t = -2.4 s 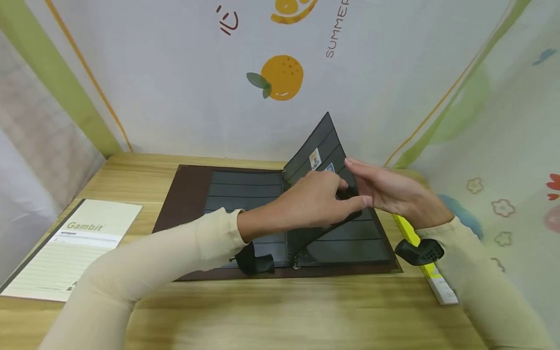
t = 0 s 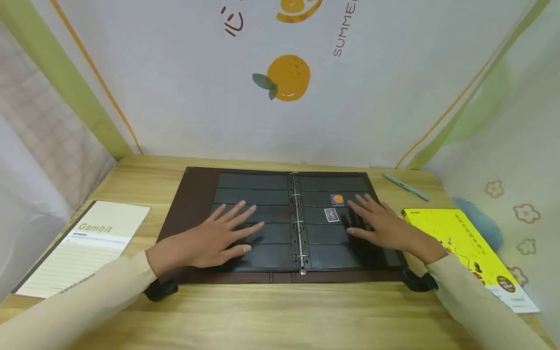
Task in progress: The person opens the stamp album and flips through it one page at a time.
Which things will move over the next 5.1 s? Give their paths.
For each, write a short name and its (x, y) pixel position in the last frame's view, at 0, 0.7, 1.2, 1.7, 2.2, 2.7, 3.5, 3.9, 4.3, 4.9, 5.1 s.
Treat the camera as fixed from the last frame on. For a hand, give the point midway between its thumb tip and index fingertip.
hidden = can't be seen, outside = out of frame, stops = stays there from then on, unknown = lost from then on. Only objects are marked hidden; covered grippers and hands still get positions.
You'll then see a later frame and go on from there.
black stamp album page with orange stamp: (339, 221) (339, 221) (341, 218) (343, 214) (346, 209) (345, 202) (323, 185) (315, 187) (313, 187) (272, 202) (255, 204)
left hand: (253, 237) (260, 252) unknown
right hand: (349, 216) (355, 183) (370, 177) unknown

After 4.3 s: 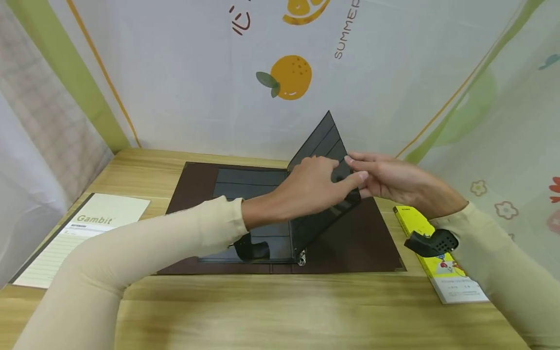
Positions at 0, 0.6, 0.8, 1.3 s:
black stamp album page with orange stamp: (322, 181) (281, 194) (261, 197) (250, 213)
left hand: (348, 181) (278, 160) (237, 175) (210, 224)
right hand: (344, 157) (335, 175) (339, 193) (341, 231)

